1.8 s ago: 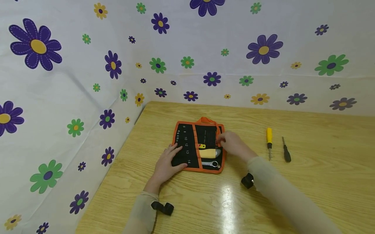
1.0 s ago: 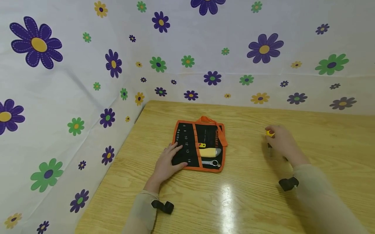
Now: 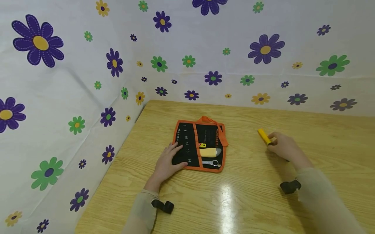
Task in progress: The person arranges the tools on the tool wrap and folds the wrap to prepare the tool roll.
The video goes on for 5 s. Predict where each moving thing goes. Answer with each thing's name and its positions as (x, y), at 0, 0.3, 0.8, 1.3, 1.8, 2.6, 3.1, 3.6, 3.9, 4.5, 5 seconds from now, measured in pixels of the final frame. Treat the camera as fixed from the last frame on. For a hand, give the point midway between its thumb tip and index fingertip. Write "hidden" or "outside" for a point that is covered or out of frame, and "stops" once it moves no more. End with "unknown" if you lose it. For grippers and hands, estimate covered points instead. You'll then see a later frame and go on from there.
yellow-handled screwdriver: (267, 139) (255, 141) (241, 133) (219, 135) (211, 137) (209, 137) (209, 138) (208, 138) (206, 138) stops
right hand: (266, 142) (257, 141) (244, 133) (224, 133) (215, 136) (213, 135) (212, 137) (211, 137) (208, 137) (207, 138) (218, 140)

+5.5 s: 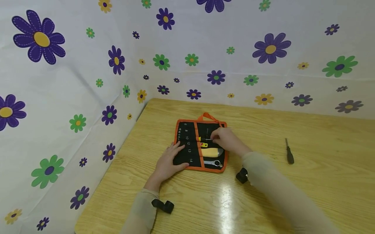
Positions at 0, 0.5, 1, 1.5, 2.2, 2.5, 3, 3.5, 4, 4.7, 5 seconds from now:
black-handled screwdriver: (289, 151) (289, 151) (289, 151) (289, 151) (289, 151) (288, 151) (281, 150) (257, 138) (222, 135) (212, 133) (209, 133)
right hand: (213, 140) (208, 139) (211, 140) (237, 140) (285, 146) (288, 150) (280, 153) (259, 141) (225, 138) (213, 133) (211, 132)

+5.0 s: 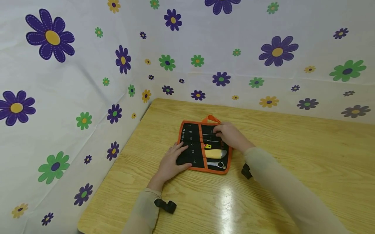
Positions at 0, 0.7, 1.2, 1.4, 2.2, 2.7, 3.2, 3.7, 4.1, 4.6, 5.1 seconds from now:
black tool wrap with orange trim: (204, 147) (204, 147) (204, 147) (204, 147) (204, 147) (204, 147) (204, 147) (204, 145) (204, 142) (204, 142) (202, 139)
black-handled screwdriver: (213, 135) (207, 135) (205, 135) (207, 135) (207, 136) (207, 136) (207, 136) (207, 136) (207, 136) hidden hidden
right hand: (215, 134) (206, 134) (204, 135) (209, 134) (209, 136) (212, 156) (215, 170) (216, 166) (217, 158) (215, 155) (217, 151)

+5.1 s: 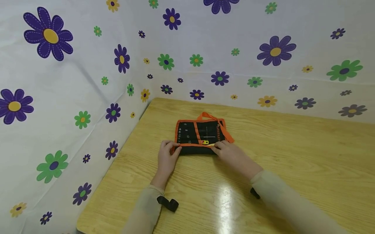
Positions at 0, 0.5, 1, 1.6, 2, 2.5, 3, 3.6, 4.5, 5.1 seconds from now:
black tool wrap with orange trim: (200, 138) (201, 137) (202, 138) (203, 142) (203, 143) (204, 146) (207, 146) (208, 145) (210, 143) (214, 142)
left hand: (183, 145) (182, 144) (186, 148) (185, 144) (183, 140) (185, 144) (190, 144) (195, 144) (197, 136) (201, 132)
right hand: (216, 150) (214, 143) (213, 149) (213, 149) (212, 147) (215, 149) (214, 147) (216, 146) (222, 139) (223, 136)

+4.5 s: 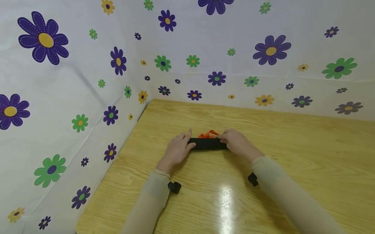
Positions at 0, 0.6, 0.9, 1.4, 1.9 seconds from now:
right hand: (220, 139) (221, 136) (221, 135) (236, 144) (226, 151)

